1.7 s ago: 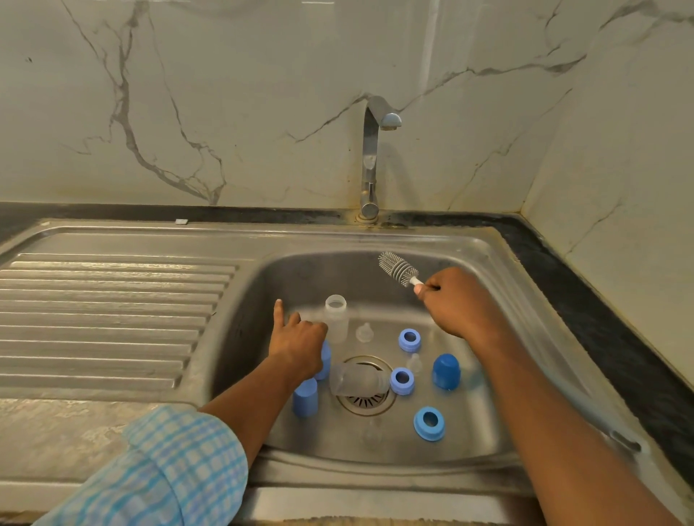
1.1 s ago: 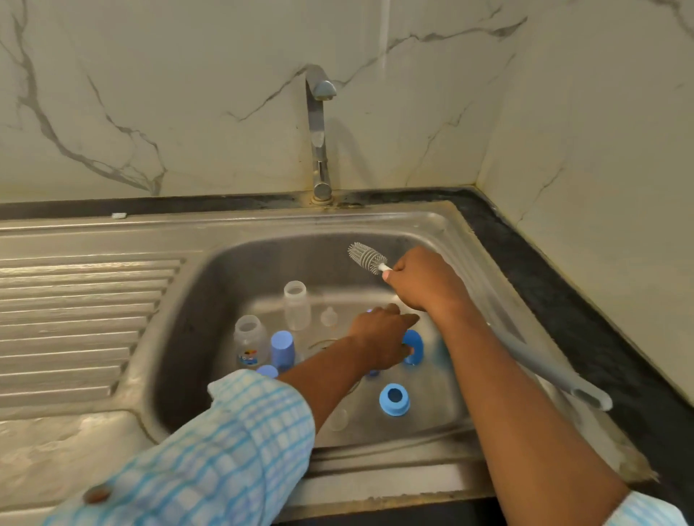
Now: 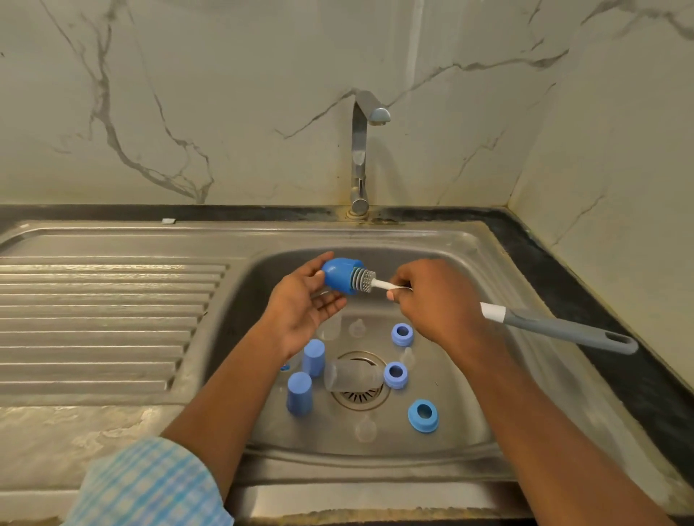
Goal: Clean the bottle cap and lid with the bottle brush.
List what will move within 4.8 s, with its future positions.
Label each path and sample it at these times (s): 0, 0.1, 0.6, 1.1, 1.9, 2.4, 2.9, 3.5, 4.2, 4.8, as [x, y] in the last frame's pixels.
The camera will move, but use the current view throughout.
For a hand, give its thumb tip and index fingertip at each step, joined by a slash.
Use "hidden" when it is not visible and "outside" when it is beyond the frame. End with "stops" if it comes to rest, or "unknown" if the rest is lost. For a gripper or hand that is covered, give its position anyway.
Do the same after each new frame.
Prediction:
grey and white bottle brush: [378, 283] [380, 279] [363, 284] [369, 278] [362, 273] [370, 277] [359, 278] [352, 286] [355, 281] [382, 255]
dark blue domed cap: [342, 274] [347, 272] [322, 263] [334, 268] [327, 259] [338, 266] [323, 260] [318, 272] [322, 260] [318, 259]
left hand: [319, 274]/[331, 258] [330, 269]/[339, 257] [322, 259]/[315, 248] [341, 256]/[338, 247] [328, 254]/[324, 247] [331, 263]/[333, 250] [316, 249]/[310, 245] [332, 258]/[319, 254] [319, 254]/[315, 253] [301, 245]/[312, 248]
right hand: [389, 288]/[388, 289] [391, 283]/[390, 278] [369, 289]/[377, 295] [381, 278]/[383, 281] [370, 272]/[378, 283] [375, 275]/[383, 287] [363, 279]/[368, 282] [360, 287]/[360, 283] [363, 281]/[377, 298] [387, 264]/[408, 290]

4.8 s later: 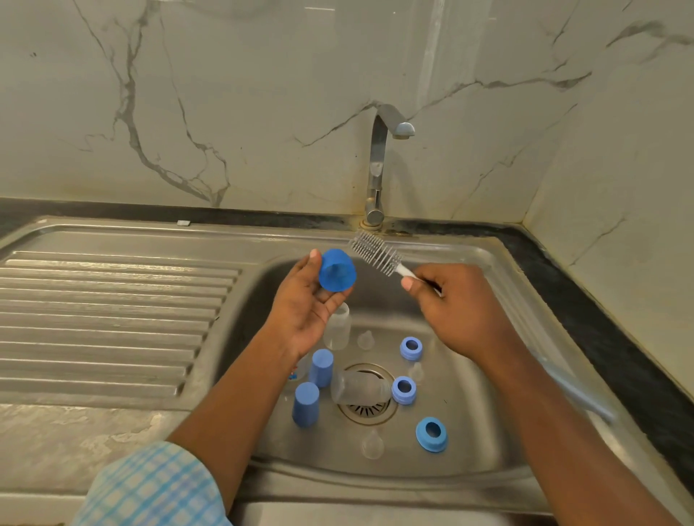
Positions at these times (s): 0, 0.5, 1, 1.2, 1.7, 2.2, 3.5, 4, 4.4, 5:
grey and white bottle brush: [400, 269] [400, 267] [387, 280] [397, 273] [398, 267] [404, 268] [399, 258] [406, 264] [402, 269] [374, 283]
dark blue domed cap: [336, 270] [363, 277] [344, 274] [352, 271] [358, 270] [363, 274] [368, 269] [354, 263] [349, 266] [344, 265]
left hand: [317, 254]/[327, 258] [348, 266]/[361, 266] [331, 258]/[340, 268] [344, 262]/[346, 266] [370, 288]/[351, 257] [371, 296]/[354, 258] [359, 263]/[362, 265] [334, 253]/[358, 276] [329, 255]/[345, 265] [330, 255]/[341, 267]
right hand: [405, 278]/[426, 307] [405, 275]/[410, 300] [393, 282]/[408, 310] [399, 278]/[415, 308] [403, 271]/[416, 300] [410, 271]/[420, 301] [405, 261]/[413, 292] [409, 268]/[426, 297] [406, 272]/[425, 303] [380, 286]/[395, 312]

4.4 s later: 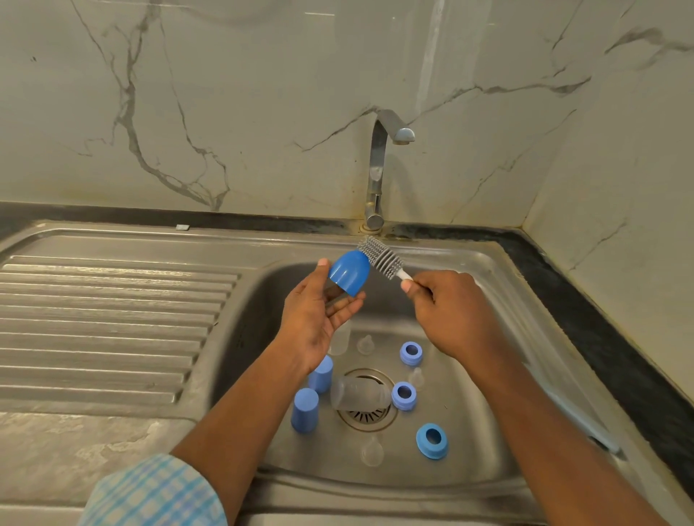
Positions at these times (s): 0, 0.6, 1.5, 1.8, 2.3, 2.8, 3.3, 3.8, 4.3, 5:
grey and white bottle brush: [402, 274] [374, 289] [391, 274] [392, 276] [378, 288] [401, 269] [404, 269] [401, 271] [404, 274] [387, 287]
dark blue domed cap: [349, 271] [344, 271] [340, 265] [344, 270] [349, 269] [350, 267] [351, 260] [358, 275] [356, 279] [334, 270]
left hand: [329, 260]/[345, 271] [330, 261]/[341, 272] [324, 257]/[344, 270] [325, 261]/[347, 272] [334, 263]/[352, 277] [331, 260]/[359, 278] [347, 264]/[358, 268] [368, 301]/[355, 258] [368, 303]/[354, 262] [351, 283]/[336, 260]
right hand: [407, 278]/[426, 309] [380, 292]/[395, 318] [394, 281]/[410, 310] [397, 280]/[412, 310] [382, 292]/[398, 318] [401, 276]/[418, 304] [407, 274]/[422, 305] [408, 275]/[426, 307] [408, 277]/[428, 307] [393, 288]/[414, 316]

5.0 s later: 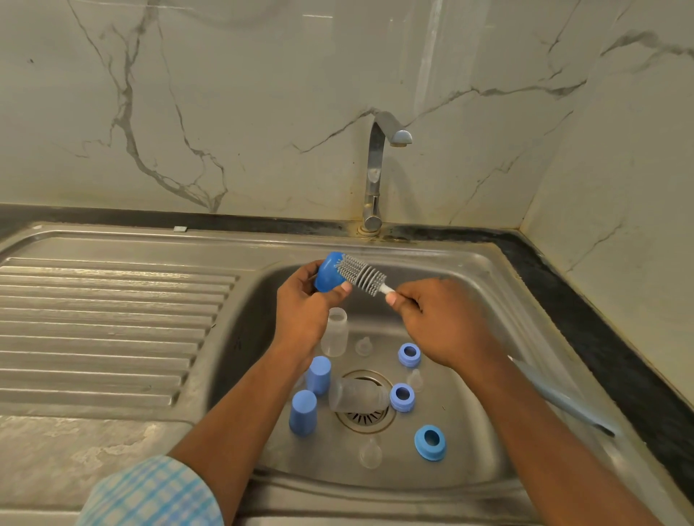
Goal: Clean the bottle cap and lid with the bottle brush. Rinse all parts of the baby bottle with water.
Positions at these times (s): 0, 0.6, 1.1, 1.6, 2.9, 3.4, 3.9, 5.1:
grey and white bottle brush: [385, 289] [391, 285] [439, 294] [449, 290] [529, 275] [556, 291] [590, 323] [590, 323]
dark blue domed cap: [332, 272] [336, 277] [373, 306] [447, 364] [440, 381] stops
left hand: [349, 284]/[334, 262] [353, 292]/[337, 269] [380, 316]/[364, 294] [456, 374]/[437, 346] [392, 330]/[383, 316] [390, 331]/[381, 317] [382, 324]/[372, 318] [337, 306]/[332, 311]
right hand: [391, 290]/[412, 318] [396, 289]/[420, 317] [443, 297]/[459, 322] [459, 293]/[476, 315] [531, 287]/[550, 280] [568, 309]/[583, 298] [502, 288]/[504, 280] [368, 208]/[374, 214]

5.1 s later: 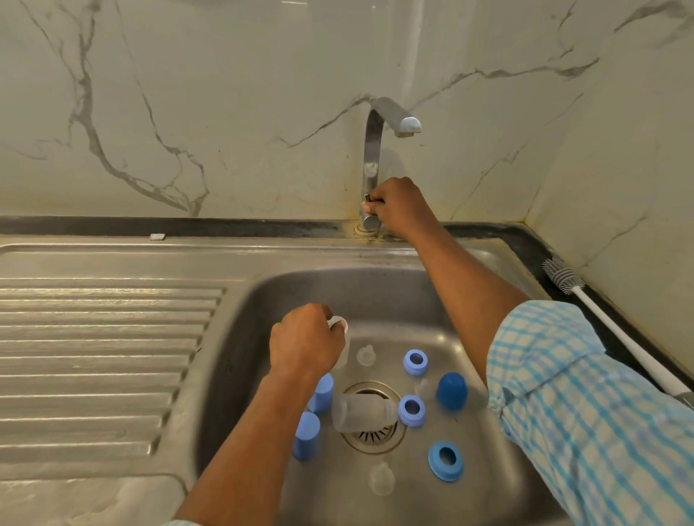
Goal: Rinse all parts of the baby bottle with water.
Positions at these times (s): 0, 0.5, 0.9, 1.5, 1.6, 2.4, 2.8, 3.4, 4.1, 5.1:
plain clear baby bottle: [339, 341] [339, 341] [339, 341] [338, 331] [344, 329] [375, 304] [380, 302] [379, 318] [379, 308] [379, 301]
left hand: [338, 317]/[332, 322] [322, 326]/[319, 326] [310, 330]/[312, 319] [321, 330]/[322, 332] [326, 332]/[324, 330] [378, 317]/[362, 310] [382, 314]/[365, 301] [352, 323]/[349, 318] [369, 199]/[367, 208] [370, 197]/[371, 201]
right hand: [367, 206]/[373, 213] [409, 247]/[413, 243] [385, 345]/[386, 335] [356, 340]/[355, 344] [353, 333]/[366, 342] [376, 289]/[390, 275] [372, 305]/[382, 278] [368, 319]/[373, 298] [368, 311]/[375, 292] [370, 304]/[377, 285]

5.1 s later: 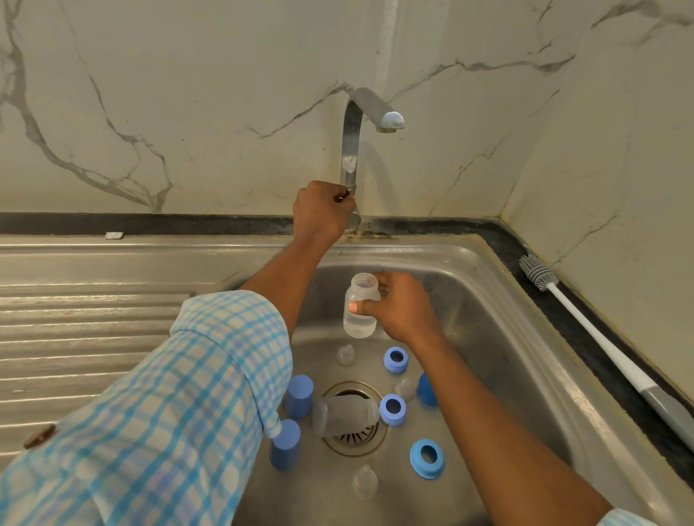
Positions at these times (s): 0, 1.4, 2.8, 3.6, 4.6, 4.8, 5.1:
plain clear baby bottle: [361, 306] [358, 310] [347, 330] [345, 308] [352, 286] [361, 281] [372, 271]
left hand: [349, 193]/[350, 197] [298, 329]/[301, 351] [293, 335]/[294, 345] [348, 315]/[328, 281] [361, 298]/[338, 254] [360, 285]/[338, 269] [359, 303]/[345, 284]
right hand: [350, 305]/[357, 286] [349, 307]/[356, 289] [341, 326]/[354, 318] [372, 292]/[379, 322] [346, 288]/[362, 275] [368, 267]/[368, 292] [341, 274]/[343, 285]

